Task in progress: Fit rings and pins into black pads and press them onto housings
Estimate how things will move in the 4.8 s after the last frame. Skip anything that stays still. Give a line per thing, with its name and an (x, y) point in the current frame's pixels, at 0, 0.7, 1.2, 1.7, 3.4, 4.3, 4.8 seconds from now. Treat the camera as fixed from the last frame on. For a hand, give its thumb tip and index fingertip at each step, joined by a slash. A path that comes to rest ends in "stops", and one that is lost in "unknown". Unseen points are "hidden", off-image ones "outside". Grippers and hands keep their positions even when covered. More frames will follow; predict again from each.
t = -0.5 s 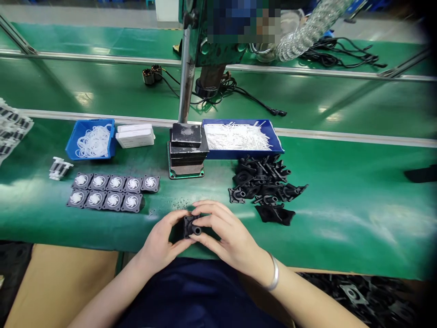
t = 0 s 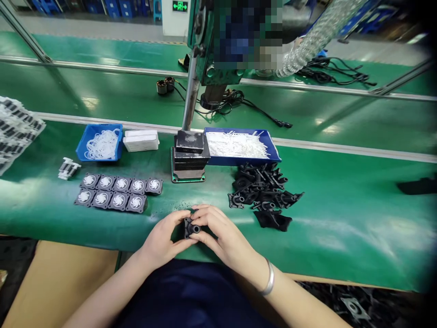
black housing with white impeller: (187, 229) (185, 142) (186, 137) (182, 132) (426, 179) stops
black pad cover with nozzle: (195, 227) (188, 134) (190, 129) (187, 124) outside hidden hidden
black housing with white impeller: (154, 186) (154, 186) (154, 186) (154, 186) hidden (189, 213) (196, 224)
left hand: (194, 239)/(189, 212) (194, 146)/(188, 125) (199, 131)/(193, 116) (203, 130)/(193, 118) unknown

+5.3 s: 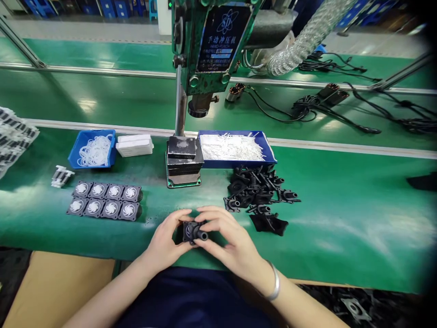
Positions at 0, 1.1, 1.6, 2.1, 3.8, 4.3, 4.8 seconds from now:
black housing with white impeller: (188, 232) (186, 250) (180, 132) (183, 124) outside outside hidden
black pad cover with nozzle: (197, 233) (197, 283) (187, 112) (191, 100) outside outside hidden
black pad cover with nozzle: (290, 196) (290, 196) (290, 196) (290, 196) (290, 196) (288, 191) (315, 194)
left hand: (196, 241)/(190, 213) (193, 240)/(191, 219) (195, 141)/(183, 124) (195, 140)/(184, 124) unknown
right hand: (201, 238)/(203, 232) (192, 244)/(194, 231) unknown

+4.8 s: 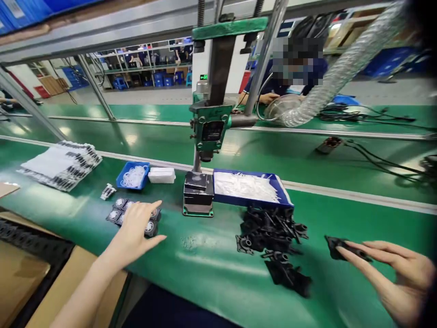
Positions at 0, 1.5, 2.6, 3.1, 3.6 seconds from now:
black housing with white impeller: (150, 228) (193, 261) (195, 175) stops
black pad cover with nozzle: (337, 247) (200, 260) (200, 169) stops
left hand: (163, 232)/(163, 203) (203, 272)/(200, 243) (205, 176)/(199, 164) stops
right hand: (345, 251)/(341, 247) (195, 265)/(198, 257) outside unknown

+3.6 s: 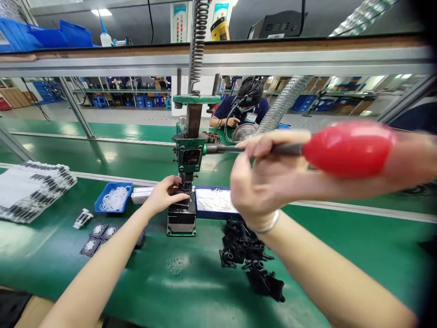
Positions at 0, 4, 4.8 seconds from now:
black housing with white impeller: (136, 237) (136, 237) (175, 280)
black pad cover with nozzle: hidden (208, 266) (197, 270)
right hand: (229, 150)/(257, 112) (205, 265)/(208, 263) (195, 272)/(197, 269)

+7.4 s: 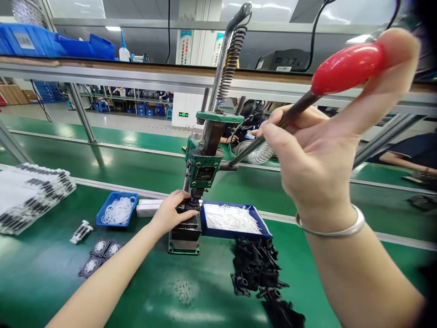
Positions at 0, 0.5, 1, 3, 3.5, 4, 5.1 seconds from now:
press lever with red knob: hidden (410, 193) (359, 89) hidden hidden hidden hidden
black housing with white impeller: (187, 209) (191, 210) (196, 213) outside outside stops
black pad cover with nozzle: (191, 203) (196, 205) (207, 210) outside outside stops
black housing with white impeller: (124, 273) (124, 273) (124, 273) (124, 273) (124, 273) (124, 275) (188, 317)
black pad cover with nozzle: hidden hidden hidden hidden (282, 272) (255, 274) (199, 310)

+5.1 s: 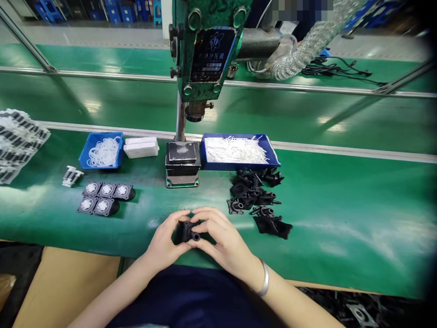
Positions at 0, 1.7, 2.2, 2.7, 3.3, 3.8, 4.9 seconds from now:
black housing with white impeller: (184, 231) (178, 144) (181, 146) (172, 178) (262, 172) (370, 188) (382, 195)
black pad cover with nozzle: (193, 232) (183, 136) (185, 137) (180, 167) (271, 166) (383, 183) (403, 192)
black housing with white impeller: (123, 190) (123, 190) (123, 190) (123, 190) (123, 190) (126, 191) (189, 229)
left hand: (194, 239)/(190, 214) (195, 148)/(187, 132) (196, 152)/(188, 134) (199, 179)/(188, 161) (204, 194)/(198, 167) (131, 194)/(129, 188) (191, 236)/(187, 211)

